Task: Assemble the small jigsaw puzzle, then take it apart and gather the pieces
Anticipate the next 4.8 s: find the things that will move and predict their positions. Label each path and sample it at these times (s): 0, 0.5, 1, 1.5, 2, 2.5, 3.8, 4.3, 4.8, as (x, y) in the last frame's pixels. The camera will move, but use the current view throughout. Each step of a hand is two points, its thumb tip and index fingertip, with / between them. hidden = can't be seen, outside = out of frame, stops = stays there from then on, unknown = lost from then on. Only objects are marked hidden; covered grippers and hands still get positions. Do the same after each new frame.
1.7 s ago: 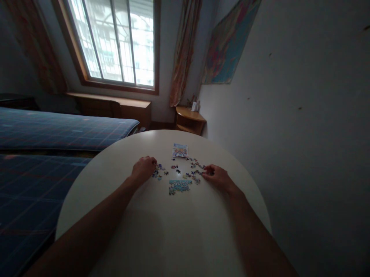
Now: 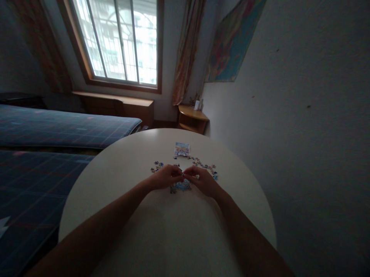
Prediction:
small jigsaw piece: (184, 175) (183, 178) (183, 182) (183, 189) (184, 188) (186, 189) hidden hidden hidden
left hand: (185, 178)/(182, 181) (182, 177)/(180, 183) (181, 180)/(180, 182) (178, 185)/(183, 179) (180, 189)/(185, 180) (181, 191)/(185, 180) (181, 190)/(185, 181) (181, 192)/(185, 182) (176, 182)/(182, 177)
right hand: (184, 176)/(184, 175) (184, 183)/(183, 177) (186, 186)/(185, 183) (185, 195)/(182, 191) (186, 194)/(183, 192) (187, 192)/(185, 192) (188, 193)/(189, 193) (189, 192)/(189, 193) (185, 189)/(188, 190)

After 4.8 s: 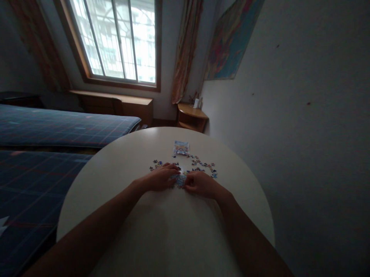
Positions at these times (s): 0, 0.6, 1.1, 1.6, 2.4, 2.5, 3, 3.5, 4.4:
small jigsaw piece: hidden (189, 171) (189, 171) (189, 171) (189, 171) (189, 171) (185, 170) (181, 175) (176, 184)
left hand: (175, 181)/(181, 175) (167, 177)/(169, 174) (159, 166)/(161, 166) (158, 166)/(159, 166) (173, 185)/(174, 177) stops
right hand: (185, 187)/(187, 188) (193, 174)/(186, 172) (200, 170)/(195, 167) (190, 170)/(191, 169) (189, 170)/(190, 167) (189, 170)/(190, 169) (187, 173)/(185, 169) (182, 176)/(181, 175) (178, 185)/(174, 185)

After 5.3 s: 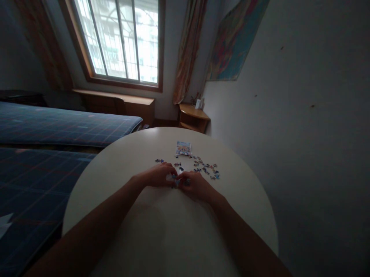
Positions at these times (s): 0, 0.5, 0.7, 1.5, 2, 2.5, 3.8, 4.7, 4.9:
small jigsaw piece: hidden hidden (201, 180) (200, 180) (204, 172) (200, 175) (198, 178) (193, 180) (192, 181)
left hand: (176, 185)/(177, 178) (175, 185)/(176, 177) (175, 185)/(176, 177) (160, 170)/(161, 166) (158, 168)/(158, 165) (159, 168)/(158, 167) (172, 170)/(172, 170) (185, 190)/(191, 186) (185, 191)/(191, 187)
right hand: (181, 186)/(176, 182) (194, 173)/(191, 169) (203, 170)/(200, 168) (202, 180)/(203, 178) (206, 174)/(205, 172) (201, 177)/(200, 173) (200, 181)/(199, 177) (194, 182)/(194, 181) (194, 182)/(193, 182)

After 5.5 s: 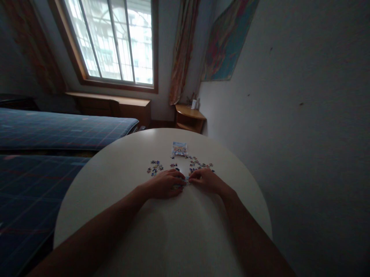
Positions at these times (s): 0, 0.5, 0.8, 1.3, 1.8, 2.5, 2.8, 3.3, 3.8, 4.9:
right hand: (190, 181)/(189, 181) (190, 179)/(188, 180) (191, 178)/(188, 179) (191, 180)/(187, 178) (193, 178)/(187, 178) (190, 179)/(188, 178) (191, 180)/(189, 177) (191, 182)/(188, 178) (200, 168)/(200, 167) (204, 168)/(201, 165)

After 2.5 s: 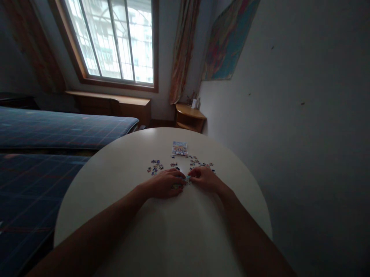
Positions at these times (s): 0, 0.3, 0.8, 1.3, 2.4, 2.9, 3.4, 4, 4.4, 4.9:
right hand: (191, 178)/(188, 177) (191, 179)/(189, 177) (191, 181)/(189, 177) (201, 168)/(200, 166) (204, 168)/(201, 164) (206, 167)/(201, 164) (206, 167)/(201, 164) (218, 166)/(213, 161) (219, 171)/(218, 170) (216, 171)/(216, 171)

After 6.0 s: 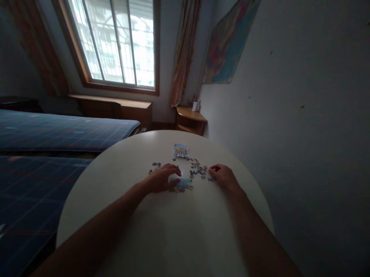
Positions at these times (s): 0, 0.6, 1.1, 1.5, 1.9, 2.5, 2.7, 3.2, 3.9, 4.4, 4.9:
small jigsaw piece: (162, 170) (162, 170) (162, 170) (162, 170) (162, 170) (162, 170) (162, 170) (163, 170) (166, 172) (169, 191) (170, 194)
left hand: (179, 180)/(181, 177) (152, 163)/(154, 161) (152, 163)/(154, 163) (153, 163)/(154, 163) (151, 163)/(152, 164) (154, 163)/(155, 164) (156, 164)/(158, 165) (162, 171)/(164, 170) (165, 172)/(167, 173) (169, 189)/(168, 193) (168, 192)/(165, 197)
right hand: (210, 170)/(211, 170) (211, 168)/(211, 169) (211, 168)/(210, 168) (212, 168)/(212, 164) (214, 169)/(217, 168) (215, 169)/(217, 169) (215, 169)/(217, 169) (215, 169)/(217, 169) (215, 169)/(217, 169) (194, 172)/(194, 169) (177, 197)/(175, 187)

